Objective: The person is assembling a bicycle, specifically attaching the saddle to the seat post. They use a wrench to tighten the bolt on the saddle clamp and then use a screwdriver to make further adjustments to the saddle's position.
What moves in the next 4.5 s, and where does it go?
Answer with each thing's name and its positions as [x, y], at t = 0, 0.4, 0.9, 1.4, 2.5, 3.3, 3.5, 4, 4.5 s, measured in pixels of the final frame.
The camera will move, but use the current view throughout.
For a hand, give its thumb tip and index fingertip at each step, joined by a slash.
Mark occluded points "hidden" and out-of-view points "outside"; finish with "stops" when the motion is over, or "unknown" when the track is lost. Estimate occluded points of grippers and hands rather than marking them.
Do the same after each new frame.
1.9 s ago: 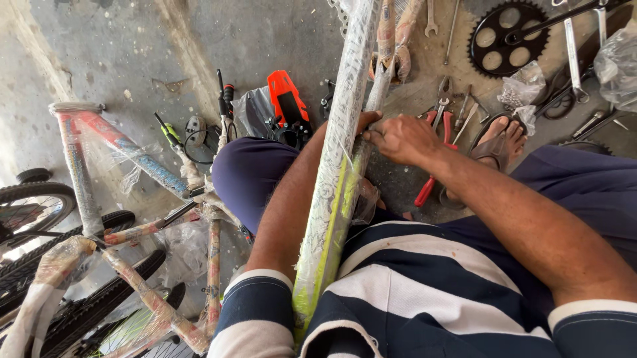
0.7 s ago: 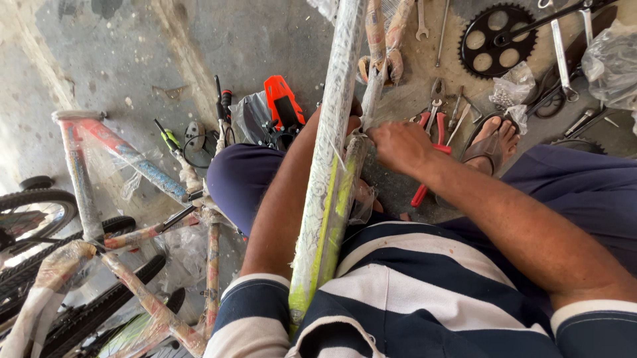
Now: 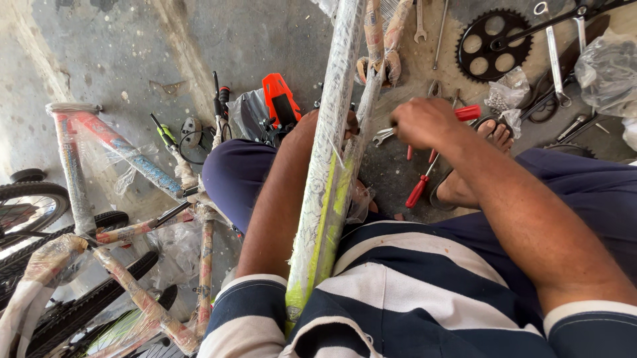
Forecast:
short red-handled screwdriver: [444, 117] [436, 113] [420, 97] [419, 114] hidden hidden hidden [387, 161] [379, 144]
white and neon-green wrapped bicycle frame: [331, 151] [330, 148] [329, 151] [337, 150] [337, 151] [331, 149] [323, 149] [315, 142] [322, 134]
black metal clamp bracket: hidden hidden hidden [359, 114] [367, 109] [362, 108] [354, 104] [353, 95] hidden
left hand: [349, 134]/[353, 125] [353, 123]/[350, 118] [358, 109]/[354, 111] [362, 113]/[360, 111] [358, 111]/[359, 104] [352, 109]/[352, 103] [356, 108]/[355, 102] [358, 103]/[352, 101] [306, 20]/[334, 24]
right hand: [400, 129]/[405, 131] [394, 116]/[402, 121] [384, 106]/[388, 109] [365, 113]/[379, 117] [372, 119]/[370, 107] [382, 133]/[366, 103] [379, 136]/[365, 99] [372, 144]/[386, 118] [400, 80]/[406, 61]

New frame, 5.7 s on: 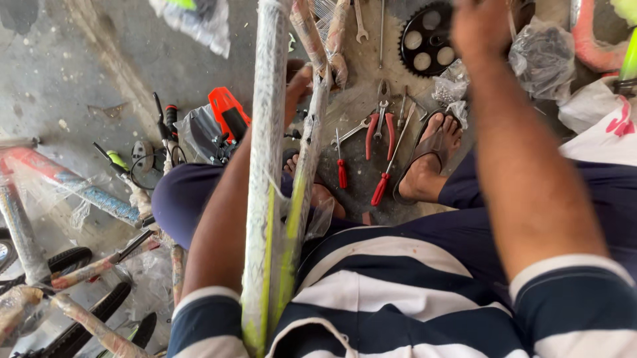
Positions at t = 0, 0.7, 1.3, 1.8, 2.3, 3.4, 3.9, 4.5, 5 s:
short red-handled screwdriver: [340, 162] [340, 162] [340, 162] [340, 162] [340, 162] [340, 162] [340, 162] [340, 162] [369, 163]
white and neon-green wrapped bicycle frame: [274, 159] [286, 148] [302, 139] [304, 143] [304, 143] [306, 145] [310, 145] [314, 146] [312, 140]
black metal clamp bracket: [296, 70] [322, 75] [333, 86] [332, 82] [331, 86] [324, 97] [326, 98] [329, 104] [330, 102]
left hand: [308, 70]/[303, 71] [315, 85]/[314, 62] [327, 83]/[328, 65] [332, 82]/[332, 65] [331, 79]/[331, 67] [312, 84]/[297, 66] [308, 89]/[302, 75] [308, 91]/[306, 80] [309, 88]/[305, 79]
right hand: outside/[469, 4] [401, 97]/[407, 89] [388, 66]/[397, 59] [349, 77]/[347, 71] [347, 75]/[347, 62] [324, 99]/[321, 96] [330, 104]/[333, 97] [329, 90]/[338, 85] [364, 165]/[364, 163]

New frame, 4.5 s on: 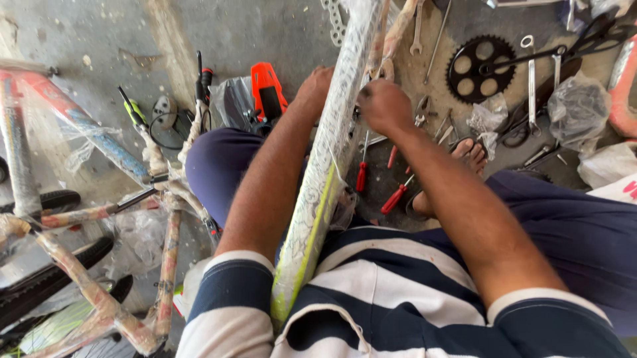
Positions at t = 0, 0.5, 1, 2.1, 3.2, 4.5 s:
short red-handled screwdriver: [362, 164] [372, 176] [423, 40] [378, 59] [371, 53] [377, 56]
right hand: [364, 94]/[373, 92] [367, 177]/[368, 175] [414, 46]/outside [383, 65]/[396, 9] [371, 45]/[379, 3] [371, 43]/[385, 6]

